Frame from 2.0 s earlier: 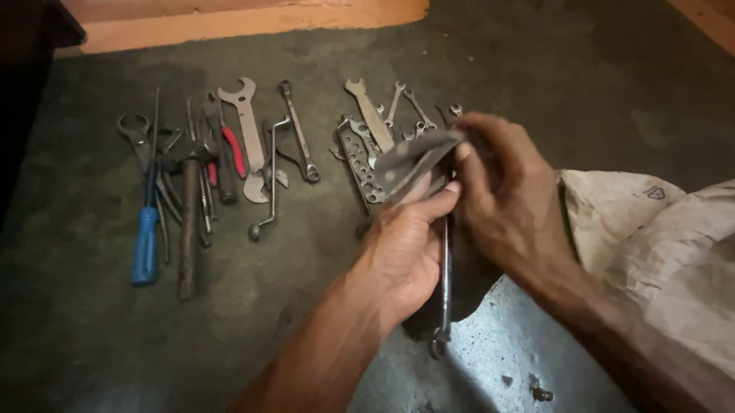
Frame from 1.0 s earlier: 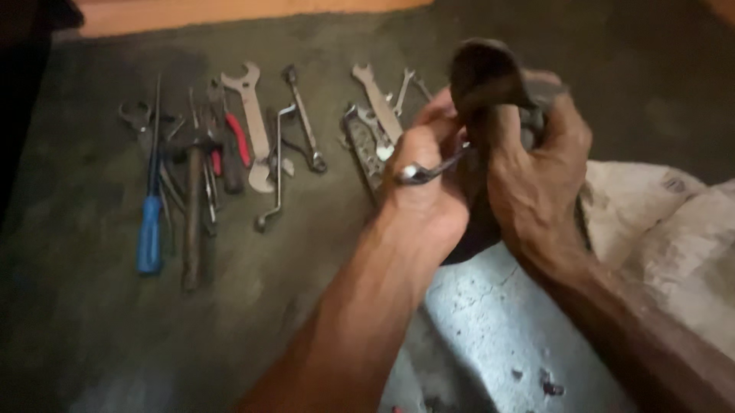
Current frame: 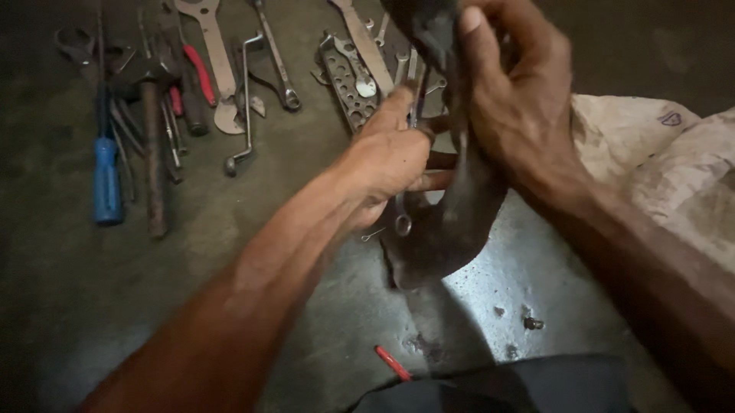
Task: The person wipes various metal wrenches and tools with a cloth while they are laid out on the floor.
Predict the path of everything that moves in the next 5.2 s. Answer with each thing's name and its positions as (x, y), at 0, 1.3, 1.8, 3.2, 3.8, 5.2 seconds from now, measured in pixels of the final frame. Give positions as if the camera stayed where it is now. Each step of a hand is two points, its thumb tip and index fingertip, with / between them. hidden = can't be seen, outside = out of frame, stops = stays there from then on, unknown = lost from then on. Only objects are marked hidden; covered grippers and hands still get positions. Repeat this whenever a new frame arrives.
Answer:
dark grey cloth: (457, 161) (472, 111) (388, 73) (465, 78) (480, 93) (433, 64)
slim ring spanner: (408, 143) (429, 161) (399, 188) (454, 124) (447, 128) (382, 146)
left hand: (425, 154)/(407, 73) (463, 111)/(454, 66) (402, 61)/(426, 44) (456, 72)/(467, 25) (470, 95)/(480, 43) (428, 54)/(461, 42)
right hand: (473, 20)/(460, 16) (471, 17)/outside (393, 49)/(419, 10) outside outside outside

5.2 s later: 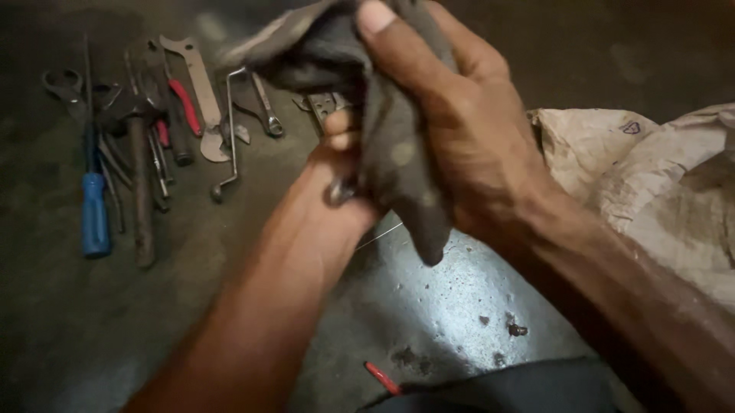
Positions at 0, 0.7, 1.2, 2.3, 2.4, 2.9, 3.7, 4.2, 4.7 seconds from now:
dark grey cloth: (385, 103) (461, 149) (491, 227) stops
slim ring spanner: (347, 178) (398, 178) (362, 175) (320, 118) (313, 105) (313, 93) hidden hidden hidden
left hand: (384, 91)/(414, 78) (437, 148)/(445, 86) (392, 130)/(394, 95) (313, 117)/(307, 73) (307, 112)/(303, 67) (279, 116)/(274, 80) (258, 119)/(255, 80) (270, 110)/(255, 83) (301, 89)/(319, 96)
right hand: (376, 29)/(353, 17) (477, 23)/(485, 12) (418, 158)/(423, 142) (319, 132)/(311, 98) (317, 123)/(311, 93) (314, 120)/(312, 86) (315, 112)/(307, 100) (300, 105)/(310, 100) (306, 95)/(316, 89)

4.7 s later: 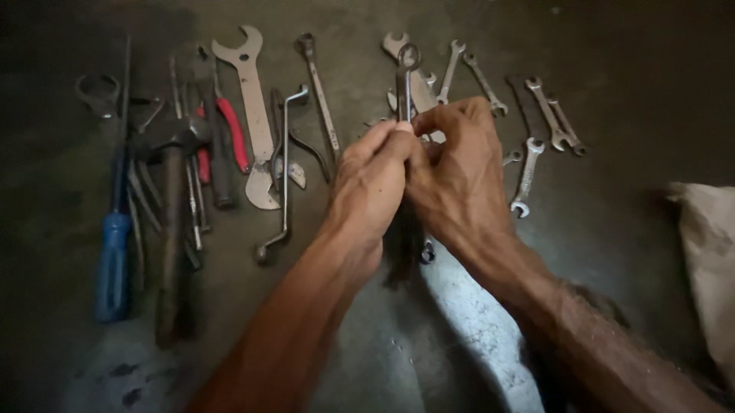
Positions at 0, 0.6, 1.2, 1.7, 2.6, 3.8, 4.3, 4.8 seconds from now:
dark grey cloth: (597, 307) (548, 309) (595, 264) (597, 252) (622, 237) (510, 295) (520, 292) (527, 264)
large offset ring spanner with a broken end: (408, 149) (463, 247) (492, 309) (511, 336) (564, 277) (530, 387) (537, 395) (541, 393)
left hand: (404, 130)/(420, 137) (478, 228)/(495, 208) (548, 276)/(558, 253) (608, 305)/(624, 270) (587, 319)/(616, 260) (502, 271)/(554, 260) (482, 233)/(576, 263) (508, 231)/(591, 248)
right hand: (408, 138)/(420, 129) (519, 312)/(537, 262) (657, 292)/(659, 235) (684, 225)/(675, 197) outside (593, 361)/(616, 295) (573, 351)/(588, 285) (645, 322)/(639, 263)

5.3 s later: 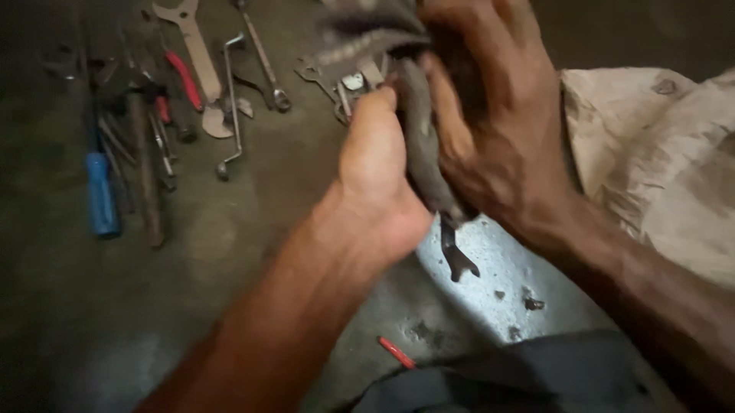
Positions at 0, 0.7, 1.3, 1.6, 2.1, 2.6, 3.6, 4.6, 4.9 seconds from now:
dark grey cloth: (416, 103) (456, 99) (454, 96) (468, 84) (455, 75) (524, 87) (384, 108) (397, 86) (476, 88)
large offset ring spanner with a broken end: (443, 218) (417, 58) (383, 116) (416, 148) (433, 167) (433, 151) (395, 199) (412, 183) (436, 146)
left hand: (405, 76)/(445, 73) (400, 26)/(422, 10) (410, 60)/(436, 47) (451, 109)/(461, 77) (476, 132)/(466, 54) (468, 129)/(469, 68) (370, 97)/(407, 92) (406, 107)/(435, 106) (429, 122)/(446, 100)
right hand: (433, 66)/(438, 31) (491, 14)/(487, 7) (474, 30)/(463, 2) (504, 5)/outside outside (522, 18)/(479, 35) (406, 93)/(405, 50) (423, 61)/(423, 28) (491, 33)/(500, 8)

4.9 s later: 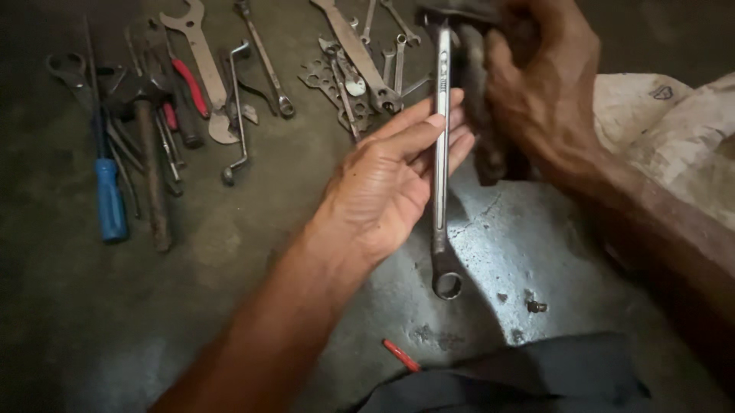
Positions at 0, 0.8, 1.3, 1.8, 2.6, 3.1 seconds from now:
dark grey cloth: (482, 92) (489, 240) stops
large offset ring spanner with a broken end: (442, 149) (404, 107) (386, 87) (386, 45) (377, 33) (379, 31)
left hand: (435, 125)/(451, 104) (393, 73)/(410, 53) (371, 77)/(379, 66) (363, 74)/(357, 34) (362, 68)/(354, 30) (361, 61)/(354, 27)
right hand: (498, 37)/(507, 12) (411, 141)/(428, 103) (392, 105)/(392, 81) (395, 64)/(396, 37) (378, 75)/(376, 36) (376, 92)/(383, 59)

